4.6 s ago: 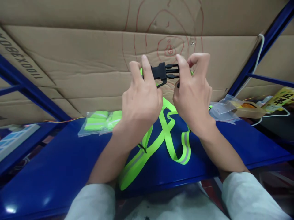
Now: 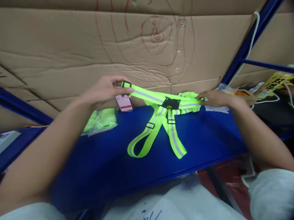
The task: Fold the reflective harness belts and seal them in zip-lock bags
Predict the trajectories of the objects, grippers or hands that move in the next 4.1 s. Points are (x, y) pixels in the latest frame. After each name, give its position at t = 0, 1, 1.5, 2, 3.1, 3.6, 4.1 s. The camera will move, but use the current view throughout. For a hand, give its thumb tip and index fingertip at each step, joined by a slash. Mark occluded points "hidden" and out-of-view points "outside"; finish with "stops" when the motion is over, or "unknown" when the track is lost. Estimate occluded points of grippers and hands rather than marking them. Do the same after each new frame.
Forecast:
neon green reflective harness belt: (164, 111) (147, 107) (161, 81) (182, 102) (156, 125) (158, 90) (170, 99)
left hand: (134, 92)/(133, 87) (122, 85)/(121, 87) outside (202, 116)/(210, 108) (150, 142)/(156, 128) (138, 113)/(141, 100) (182, 97)/(184, 95)
right hand: (195, 103)/(196, 102) (163, 87)/(159, 88) outside outside/(174, 4) (157, 82)/(153, 85) unknown

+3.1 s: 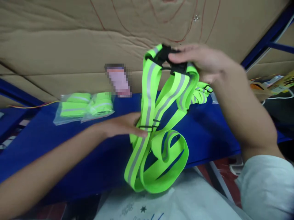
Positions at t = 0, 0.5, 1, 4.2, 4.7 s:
neon green reflective harness belt: (161, 116) (167, 71) (184, 86) (195, 106) (182, 106)
left hand: (152, 137)/(159, 119) (139, 101)/(143, 85) (201, 83)/(201, 81) (185, 107)/(194, 92) (188, 78)/(198, 80)

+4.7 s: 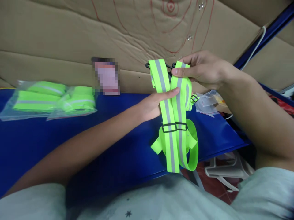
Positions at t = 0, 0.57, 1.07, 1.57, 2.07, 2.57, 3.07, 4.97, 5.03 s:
neon green reflective harness belt: (174, 111) (174, 117) (181, 117) (174, 107) (173, 100) (173, 113) (170, 124) (170, 128) (170, 129)
left hand: (182, 87)/(189, 91) (182, 104)/(185, 106) (166, 107)/(177, 92) (180, 90)/(186, 90) (178, 83)/(187, 88) (183, 95)/(182, 102) (184, 108)/(180, 114) (185, 111)/(181, 115) (184, 112)/(180, 116)
right hand: (172, 73)/(171, 76) (184, 82)/(186, 76) (192, 82)/(197, 84) (173, 70)/(172, 73) (170, 65)/(172, 68) (173, 82)/(180, 78) (181, 99)/(178, 92) (184, 84)/(180, 79) (184, 85)/(180, 81)

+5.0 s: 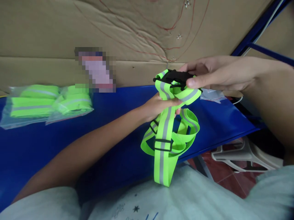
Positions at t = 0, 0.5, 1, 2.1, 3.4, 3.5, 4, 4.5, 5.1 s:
neon green reflective harness belt: (171, 122) (176, 125) (176, 127) (174, 114) (176, 105) (178, 105) (178, 101) (179, 106) (182, 104)
left hand: (185, 101)/(181, 107) (187, 109)/(189, 111) (184, 102)/(182, 109) (177, 99)/(182, 102) (182, 102)/(182, 102) (181, 102)/(184, 103) (180, 113)/(183, 108) (185, 100)/(186, 93) (188, 107)/(189, 105)
right hand: (183, 68)/(178, 64) (176, 91)/(171, 82) (176, 108)/(167, 100) (173, 96)/(176, 86) unknown

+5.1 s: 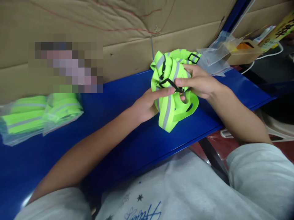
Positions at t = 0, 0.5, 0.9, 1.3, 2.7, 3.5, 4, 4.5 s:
neon green reflective harness belt: (171, 87) (173, 80) (171, 81) (177, 80) (184, 67) (180, 75) (179, 75) (177, 73)
left hand: (177, 90)/(180, 87) (184, 105)/(181, 101) (186, 104)/(177, 103) (170, 82)/(173, 79) (175, 76)/(163, 47) (171, 93)/(173, 84) (165, 93)/(169, 88) (162, 83)/(152, 91)
right hand: (173, 82)/(168, 81) (173, 84)/(175, 56) (174, 78)/(178, 48) (184, 65)/(182, 51) (201, 54)/(192, 51) (193, 62)/(184, 59) (191, 67)/(186, 69) (188, 71)/(183, 65)

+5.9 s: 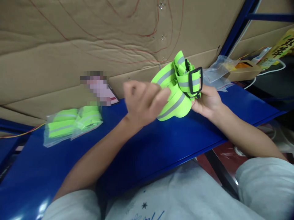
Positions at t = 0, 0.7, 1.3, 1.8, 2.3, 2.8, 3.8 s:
neon green reflective harness belt: (179, 87) (179, 93) (179, 91) (179, 98) (176, 100) (176, 94) (180, 105)
left hand: (164, 100)/(170, 97) (178, 100)/(177, 99) (175, 101)/(172, 91) (168, 105)/(172, 101) (167, 96)/(167, 105) (174, 105)/(167, 74) (187, 120)/(187, 116)
right hand: (190, 85)/(185, 81) (194, 84)/(181, 78) (193, 87)/(183, 73) (194, 93)/(183, 81) (185, 95)/(178, 81) (187, 90)/(180, 77) (181, 97)/(175, 84)

